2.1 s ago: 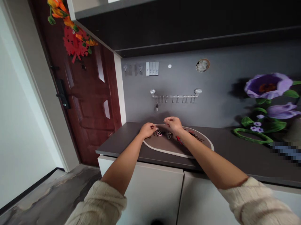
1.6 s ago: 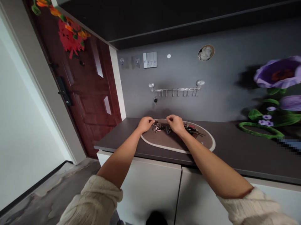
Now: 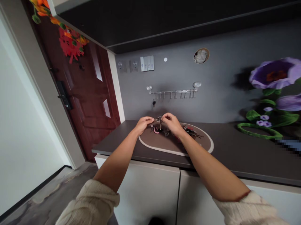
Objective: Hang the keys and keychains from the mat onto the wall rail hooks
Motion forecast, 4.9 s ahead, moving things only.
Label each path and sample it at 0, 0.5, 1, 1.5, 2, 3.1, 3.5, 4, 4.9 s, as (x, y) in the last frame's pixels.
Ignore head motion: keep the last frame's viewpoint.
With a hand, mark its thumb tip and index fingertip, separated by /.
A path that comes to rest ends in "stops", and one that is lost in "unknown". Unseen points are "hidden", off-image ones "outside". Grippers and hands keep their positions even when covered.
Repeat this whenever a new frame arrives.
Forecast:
keys with brown strap: (159, 124) (162, 123) (160, 121) (158, 108) (157, 106) stops
left hand: (155, 119)/(155, 120) (157, 122)/(157, 121) (150, 118)/(151, 119) (148, 118)/(150, 119) (147, 118)/(149, 119) (146, 118)/(148, 119) (149, 121)/(150, 121) (154, 125)/(155, 125) (152, 122)/(152, 123)
right hand: (163, 118)/(162, 119) (166, 116)/(166, 117) (164, 112)/(165, 113) (161, 99)/(163, 100) (159, 96)/(159, 96) (161, 105)/(162, 102) (163, 109)/(165, 107) (164, 124)/(164, 122) (164, 125)/(163, 124)

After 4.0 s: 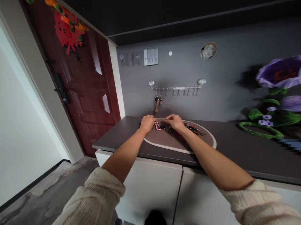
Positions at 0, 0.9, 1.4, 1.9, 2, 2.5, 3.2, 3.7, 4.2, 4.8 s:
pink loop keychain: (158, 127) (157, 126) (157, 124) (157, 117) (157, 117) (158, 114) (163, 117) (165, 116) (169, 109) (166, 102)
left hand: (156, 122)/(157, 122) (154, 118)/(154, 120) (153, 114)/(154, 115) (150, 109)/(152, 110) (150, 109)/(152, 109) (150, 107)/(151, 108) (158, 109)/(158, 110) (158, 110)/(159, 110) (155, 116)/(157, 117) (154, 115)/(154, 117)
right hand: (166, 121)/(166, 119) (167, 122)/(165, 121) (166, 121)/(165, 120) (167, 119)/(165, 118) (167, 119)/(165, 118) (167, 115)/(166, 114) (164, 111)/(162, 111) (166, 110)/(165, 112) (171, 103)/(171, 104) (167, 96)/(165, 95)

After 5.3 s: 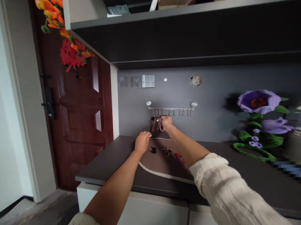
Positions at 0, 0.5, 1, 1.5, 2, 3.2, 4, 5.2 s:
black-headed key: (154, 150) (154, 150) (154, 150) (153, 149) (155, 146) (158, 142) (162, 141) (163, 117)
left hand: (151, 135)/(151, 137) (154, 139)/(156, 140) (156, 146)/(159, 147) (155, 148)/(157, 149) (154, 143)/(156, 143) (158, 139)/(157, 139) (159, 139)/(158, 138) (157, 140)/(158, 142)
right hand: (161, 117)/(160, 117) (162, 118)/(160, 119) (166, 126)/(165, 125) (166, 138)/(165, 137) (164, 142)/(162, 142) (159, 140)/(158, 139) (163, 136)/(163, 137) (164, 113)/(162, 114)

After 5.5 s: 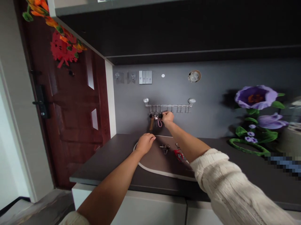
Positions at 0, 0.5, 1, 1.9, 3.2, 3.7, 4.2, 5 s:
silver keys on ring: (164, 148) (164, 148) (164, 148) (164, 145) (166, 137) (166, 136) (169, 138) (170, 126)
left hand: (155, 137)/(156, 139) (155, 138)/(157, 138) (161, 144)/(163, 142) (160, 142)/(161, 144) (160, 137)/(161, 138) (160, 137)/(162, 138) (162, 138)/(163, 141) (159, 138)/(160, 141)
right hand: (162, 111)/(160, 113) (165, 115)/(163, 116) (171, 129)/(169, 129) (173, 140)/(170, 140) (168, 141)/(168, 140) (172, 137)/(170, 138) (175, 134)/(173, 137) (174, 121)/(172, 124)

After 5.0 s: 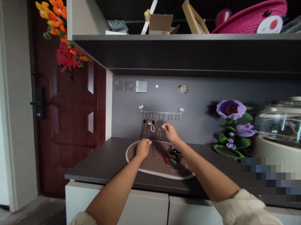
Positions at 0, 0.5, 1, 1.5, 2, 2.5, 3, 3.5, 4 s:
silver keys on ring: (160, 131) (160, 120) (160, 119) (160, 121) (158, 124) stops
right hand: (163, 127)/(162, 129) (163, 118)/(161, 119) (162, 116)/(161, 117) (162, 118)/(161, 119) (163, 119)/(161, 119) (157, 144)/(156, 143) (155, 150)/(154, 149) (156, 147)/(155, 148) (159, 142)/(157, 144)

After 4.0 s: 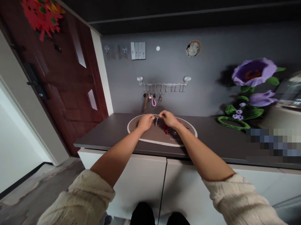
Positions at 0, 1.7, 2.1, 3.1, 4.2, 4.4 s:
small silver keys: (156, 121) hidden (167, 97) stops
left hand: (153, 118)/(155, 120) (159, 119)/(159, 123) (158, 119)/(159, 123) (168, 126)/(171, 126) (167, 120)/(167, 120) (167, 119)/(167, 119)

